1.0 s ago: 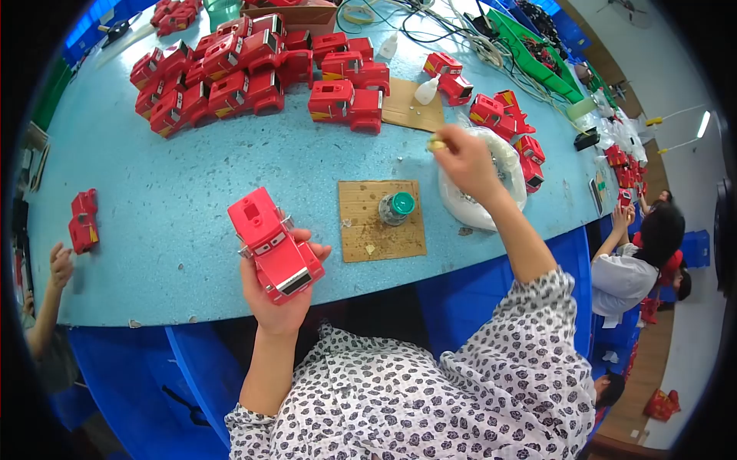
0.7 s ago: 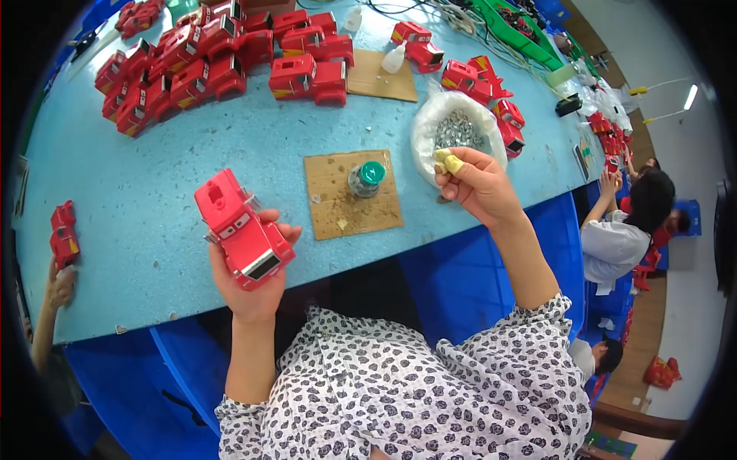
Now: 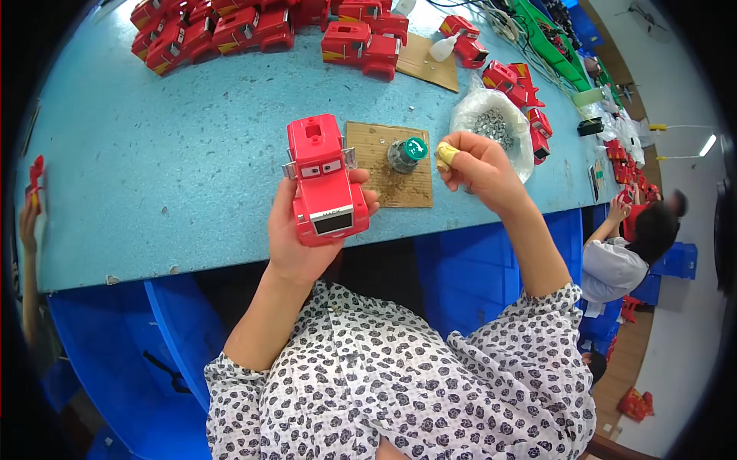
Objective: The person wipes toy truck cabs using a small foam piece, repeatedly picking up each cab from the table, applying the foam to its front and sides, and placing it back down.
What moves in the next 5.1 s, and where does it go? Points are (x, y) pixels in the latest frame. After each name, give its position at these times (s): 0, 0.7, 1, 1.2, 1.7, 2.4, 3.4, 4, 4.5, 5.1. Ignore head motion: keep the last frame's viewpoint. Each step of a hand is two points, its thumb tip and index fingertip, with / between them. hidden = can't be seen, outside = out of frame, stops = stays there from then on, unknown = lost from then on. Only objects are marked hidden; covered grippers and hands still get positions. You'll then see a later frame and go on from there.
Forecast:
red toy truck cab: (325, 181) (317, 184) (326, 190) (338, 197) (351, 211) (344, 220) (334, 218) (336, 220) (317, 209) (334, 179)
small yellow foam piece: (444, 154) (426, 147) (429, 147) (400, 214) (391, 230) (389, 238) (384, 230) (381, 237) (388, 223) (439, 232)
left hand: (286, 173)/(340, 156) (276, 176)/(334, 159) (285, 179)/(340, 168) (299, 185)/(352, 178) (319, 196)/(364, 188) (315, 204)/(356, 196) (303, 205)/(339, 197) (303, 208)/(337, 194) (289, 199)/(330, 188) (283, 146)/(296, 107)
right hand: (446, 152)/(439, 155) (430, 156)/(432, 151) (427, 156)/(429, 157) (406, 214)/(403, 215) (394, 235)/(393, 236) (394, 241)/(387, 232) (382, 237)/(379, 221) (382, 239)/(377, 226) (386, 229)/(378, 213) (454, 217)/(436, 209)

